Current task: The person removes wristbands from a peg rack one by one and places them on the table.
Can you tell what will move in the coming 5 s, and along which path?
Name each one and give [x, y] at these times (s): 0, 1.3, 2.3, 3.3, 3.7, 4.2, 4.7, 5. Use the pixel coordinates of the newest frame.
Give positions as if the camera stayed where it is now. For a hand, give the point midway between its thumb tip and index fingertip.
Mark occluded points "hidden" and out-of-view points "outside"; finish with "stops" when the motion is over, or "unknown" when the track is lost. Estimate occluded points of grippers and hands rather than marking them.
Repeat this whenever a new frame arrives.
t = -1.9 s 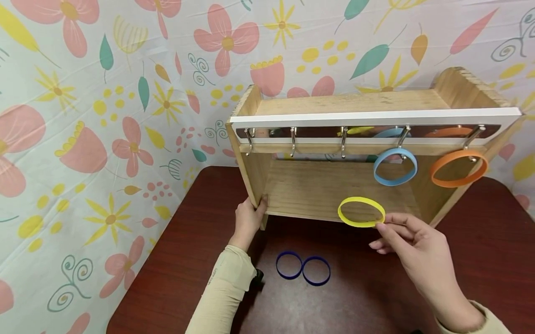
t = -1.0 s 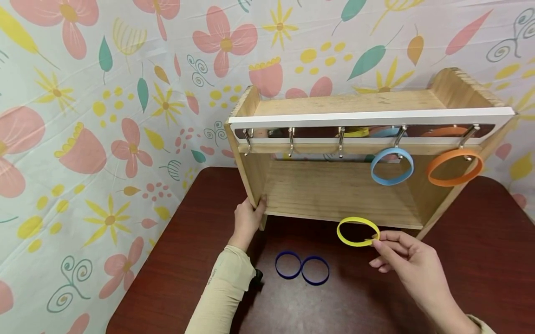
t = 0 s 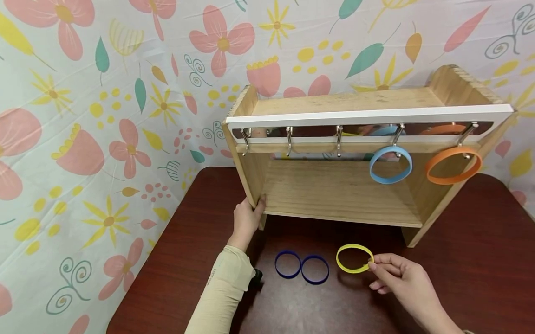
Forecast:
yellow wristband: [354, 258] [344, 278] stops
right hand: [380, 264] [365, 284] [373, 276] [384, 240] [386, 234] [388, 232] stops

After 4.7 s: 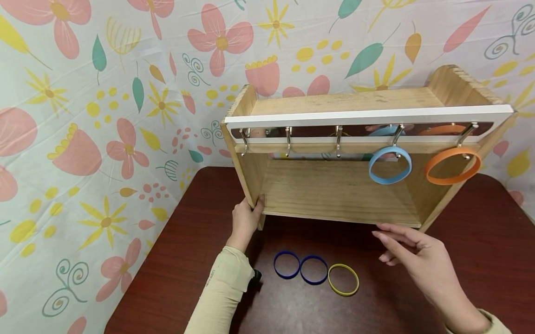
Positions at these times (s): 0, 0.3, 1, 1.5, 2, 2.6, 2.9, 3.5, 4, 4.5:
right hand: [389, 233] [390, 234] [391, 230] [394, 222] [397, 216] [398, 207] [399, 202] [399, 193] [398, 187] [400, 184]

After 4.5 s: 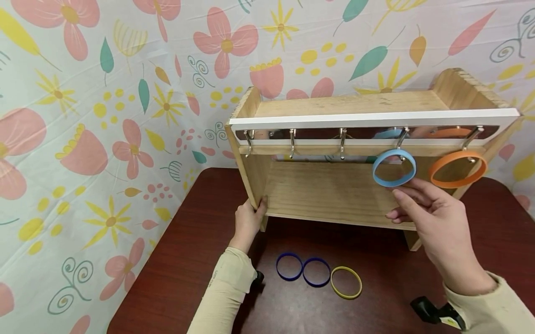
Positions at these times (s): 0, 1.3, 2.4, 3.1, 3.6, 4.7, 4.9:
light blue wristband: [395, 168] [396, 171] [391, 188] [392, 198] [392, 201] [395, 214] [395, 217]
right hand: [404, 186] [411, 185] [415, 195] [416, 206] [417, 210] [421, 225] [420, 227]

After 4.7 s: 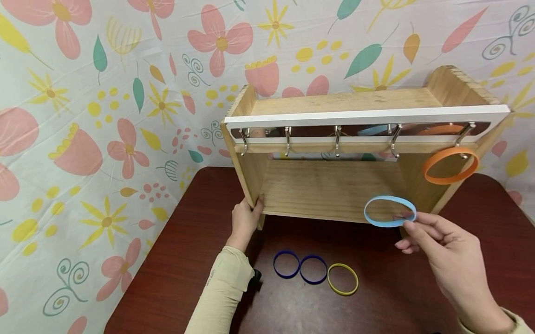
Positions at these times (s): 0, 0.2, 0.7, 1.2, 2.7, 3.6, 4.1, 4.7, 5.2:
light blue wristband: [390, 211] [390, 214] [388, 220] [387, 226] [387, 238] [384, 253] [380, 264] [375, 276] [374, 282]
right hand: [415, 221] [414, 224] [414, 231] [412, 236] [410, 248] [406, 259] [403, 269] [400, 279] [397, 283]

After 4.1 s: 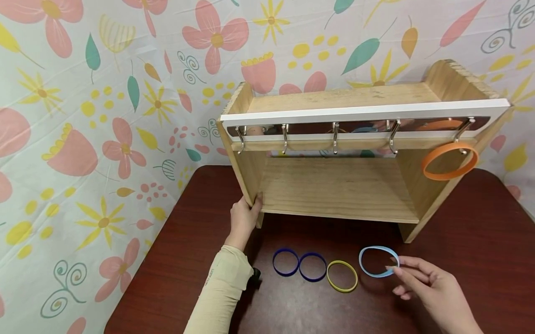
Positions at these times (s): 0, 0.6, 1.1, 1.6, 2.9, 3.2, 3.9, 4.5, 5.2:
light blue wristband: [380, 262] [374, 273] [373, 279] stops
right hand: [402, 266] [399, 276] [396, 280] [398, 280] [416, 245] [420, 238] [426, 223] [427, 211] [436, 201]

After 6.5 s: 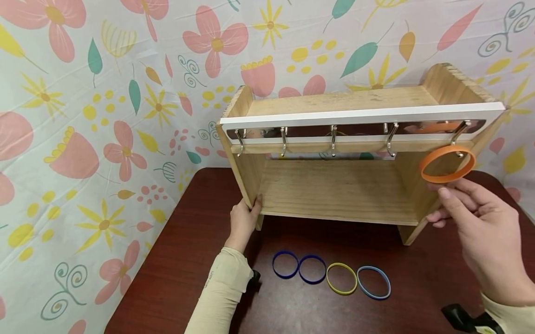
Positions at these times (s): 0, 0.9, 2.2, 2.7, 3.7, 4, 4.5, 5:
orange wristband: [447, 164] [449, 166] [459, 168] [465, 172] [459, 194] [455, 201] [446, 214] [442, 225]
right hand: [449, 186] [458, 184] [476, 184] [478, 187] [477, 207] [474, 214] [467, 228] [466, 240]

